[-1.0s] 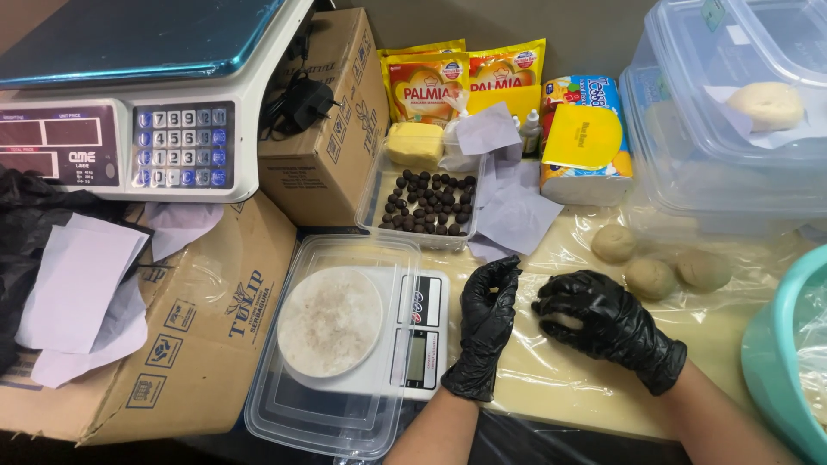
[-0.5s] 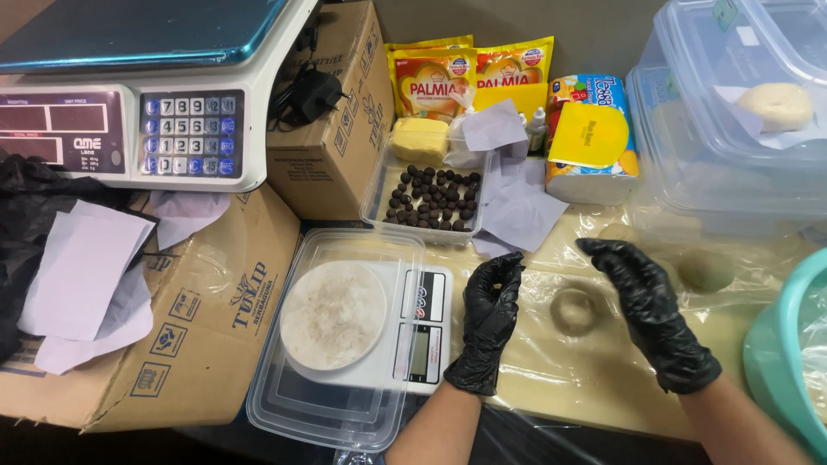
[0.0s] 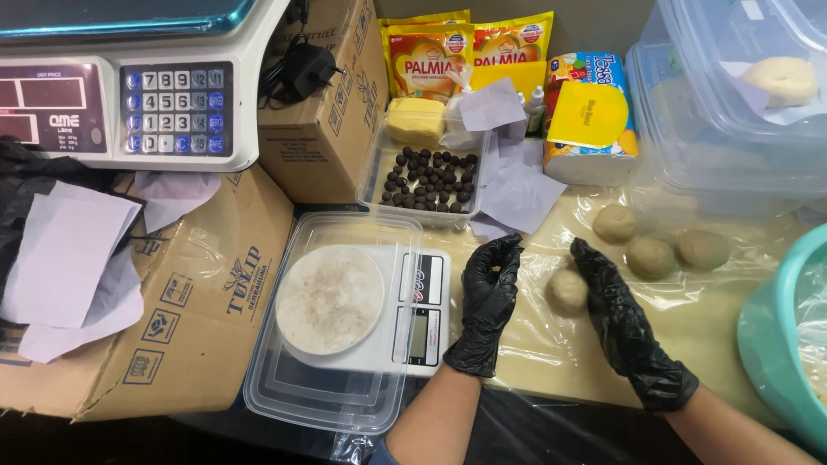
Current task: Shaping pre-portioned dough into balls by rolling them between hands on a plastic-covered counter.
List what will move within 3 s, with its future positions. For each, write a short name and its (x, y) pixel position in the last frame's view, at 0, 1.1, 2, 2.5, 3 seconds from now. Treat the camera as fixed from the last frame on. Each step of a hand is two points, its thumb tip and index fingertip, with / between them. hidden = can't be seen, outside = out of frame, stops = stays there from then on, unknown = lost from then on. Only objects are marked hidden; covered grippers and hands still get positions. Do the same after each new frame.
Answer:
tan dough ball: (566, 292) (564, 304) (559, 296) (557, 294) (559, 307)
right hand: (623, 297)/(605, 249) (537, 311)/(529, 286) (534, 311)/(534, 287) (532, 309)/(529, 285) (535, 316)/(527, 304)

